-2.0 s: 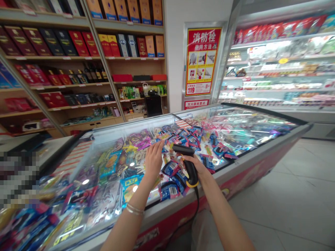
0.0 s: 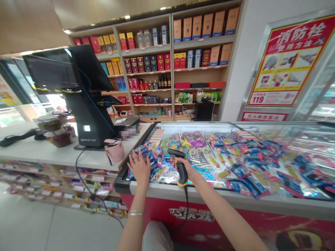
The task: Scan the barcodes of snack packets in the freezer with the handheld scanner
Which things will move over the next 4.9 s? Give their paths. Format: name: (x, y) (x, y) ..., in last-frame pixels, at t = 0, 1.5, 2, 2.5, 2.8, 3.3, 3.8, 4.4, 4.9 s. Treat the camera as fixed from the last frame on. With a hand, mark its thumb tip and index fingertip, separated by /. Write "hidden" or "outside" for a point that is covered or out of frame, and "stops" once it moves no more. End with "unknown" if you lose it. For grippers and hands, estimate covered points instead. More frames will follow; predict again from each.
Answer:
black and yellow barcode scanner: (180, 164) (264, 165) (265, 166) (262, 163) (265, 162) (262, 162) (263, 163) (256, 163) (257, 162)
clear packet with yellow snack: hidden hidden (218, 142) (229, 142) (229, 142) (229, 142) (230, 142) (226, 142) (229, 141)
right hand: (176, 158)/(172, 160) (257, 157)/(252, 157) (260, 159)/(255, 160) (258, 157)/(253, 156) (262, 156)/(257, 155) (260, 156)/(256, 155) (261, 157)/(257, 155) (255, 156)/(251, 157) (256, 156)/(253, 156)

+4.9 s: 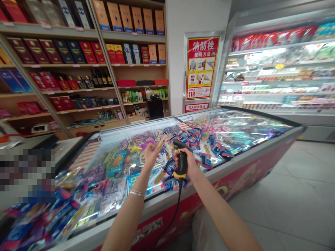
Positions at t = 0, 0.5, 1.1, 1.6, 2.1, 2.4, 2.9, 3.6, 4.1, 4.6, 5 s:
black and yellow barcode scanner: (182, 155) (179, 156) (177, 159) (178, 160) (179, 159) (178, 160) (178, 160) (178, 162) stops
clear packet with yellow snack: (161, 142) (154, 143) (154, 150) (158, 147) (159, 145) (160, 146) stops
left hand: (163, 147)/(154, 149) (150, 143)/(153, 140) (157, 158)/(161, 151) (159, 149)/(160, 145) (161, 148)/(163, 142) (161, 149)/(162, 143) (162, 149)/(162, 145) stops
right hand: (180, 150)/(178, 151) (175, 151)/(173, 152) (174, 154)/(172, 156) (174, 154)/(173, 156) (174, 153)/(173, 158) (173, 153)/(173, 157) (173, 155)/(172, 156) (172, 156)/(170, 158) (172, 156)/(172, 160) stops

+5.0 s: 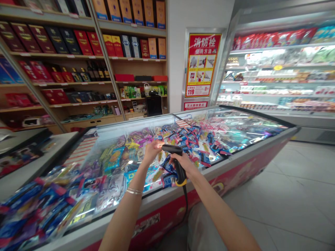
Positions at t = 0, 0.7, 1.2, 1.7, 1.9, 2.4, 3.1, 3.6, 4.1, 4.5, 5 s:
black and yellow barcode scanner: (177, 161) (167, 166) (151, 166) (159, 165) (157, 166) (155, 167) (112, 185) (101, 187) (100, 190) (138, 166) (181, 155)
clear packet with yellow snack: (159, 145) (134, 153) (136, 162) (128, 145) (131, 145) (131, 145) (31, 176) (31, 189) hidden hidden hidden
left hand: (162, 148)/(163, 144) (132, 150)/(129, 151) (140, 164)/(132, 161) (136, 147)/(133, 143) (139, 148)/(135, 142) (138, 147)/(133, 141) (38, 179)/(24, 174) (45, 188)/(43, 179) (46, 188)/(46, 183) (80, 163)/(79, 154) (146, 146)/(141, 143)
right hand: (171, 156)/(171, 159) (160, 161)/(158, 163) (145, 162)/(144, 162) (152, 165)/(153, 169) (152, 167)/(153, 172) (150, 170)/(151, 175) (104, 181)/(102, 184) (95, 184)/(92, 188) (96, 184)/(93, 188) (133, 161)/(132, 163) (176, 150)/(176, 153)

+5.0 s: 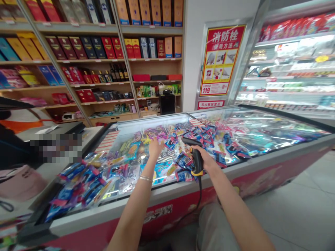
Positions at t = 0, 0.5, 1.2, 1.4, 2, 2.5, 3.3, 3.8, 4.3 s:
black and yellow barcode scanner: (195, 153) (196, 155) (188, 158) (186, 158) (186, 158) (163, 160) (124, 173) (135, 165) (195, 149)
clear packet with yellow snack: hidden (164, 144) (159, 136) (162, 134) (163, 134) (136, 138) (90, 163) hidden hidden
left hand: (161, 142)/(157, 139) (169, 148)/(166, 147) (164, 137)/(163, 138) (164, 137)/(164, 139) (165, 138)/(164, 141) (135, 138)/(134, 136) (91, 165)/(92, 160) (91, 162)/(91, 157) (156, 138)/(158, 133)
right hand: (191, 147)/(191, 150) (192, 150)/(192, 152) (182, 156)/(181, 156) (180, 158)/(180, 157) (179, 159)/(180, 157) (158, 156)/(158, 156) (117, 169)/(118, 173) (130, 161)/(130, 164) (189, 144)/(189, 147)

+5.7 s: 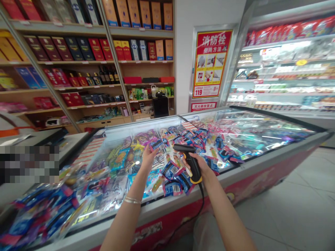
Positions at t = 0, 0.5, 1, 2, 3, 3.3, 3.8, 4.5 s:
black and yellow barcode scanner: (190, 160) (189, 161) (190, 161) (138, 171) (119, 187) (124, 185) (181, 155) (192, 159)
blue and pink snack packet: (158, 144) (158, 144) (159, 144) (66, 163) (41, 199) (43, 199) hidden hidden
left hand: (160, 148)/(155, 142) (160, 147)/(156, 142) (161, 148)/(152, 141) (75, 167)/(68, 158) (58, 201)/(53, 186) (58, 190)/(45, 180) (139, 147)/(136, 136) (161, 149)/(163, 140)
right hand: (189, 153)/(184, 158) (187, 155)/(184, 158) (188, 155)/(186, 162) (136, 164)/(129, 166) (115, 179)/(110, 184) (120, 176)/(116, 179) (179, 149)/(173, 151) (191, 152)/(183, 152)

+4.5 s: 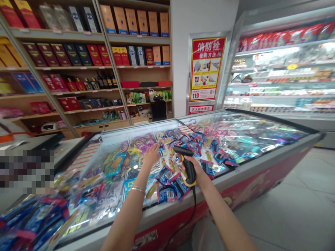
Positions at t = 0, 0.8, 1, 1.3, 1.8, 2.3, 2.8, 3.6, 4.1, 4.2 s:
black and yellow barcode scanner: (187, 163) (189, 164) (189, 164) (188, 164) (188, 164) (189, 164) (178, 161) (103, 196) (105, 198) (105, 198)
blue and pink snack packet: (159, 149) (161, 148) (161, 146) (162, 145) (161, 145) (161, 146) (131, 148) (35, 202) stops
left hand: (158, 154)/(160, 144) (159, 154)/(157, 146) (158, 153)/(159, 143) (157, 152)/(161, 140) (156, 152)/(160, 139) (155, 151)/(160, 139) (124, 155)/(128, 140) (43, 202)/(33, 195) (40, 207)/(36, 194) (40, 206)/(36, 194)
right hand: (186, 156)/(179, 157) (185, 158)/(180, 160) (185, 158)/(179, 159) (185, 158)/(179, 158) (185, 158)/(179, 158) (185, 158)/(180, 159) (174, 156)/(170, 158) (98, 189)/(94, 198) (101, 190)/(94, 200) (101, 190)/(94, 201)

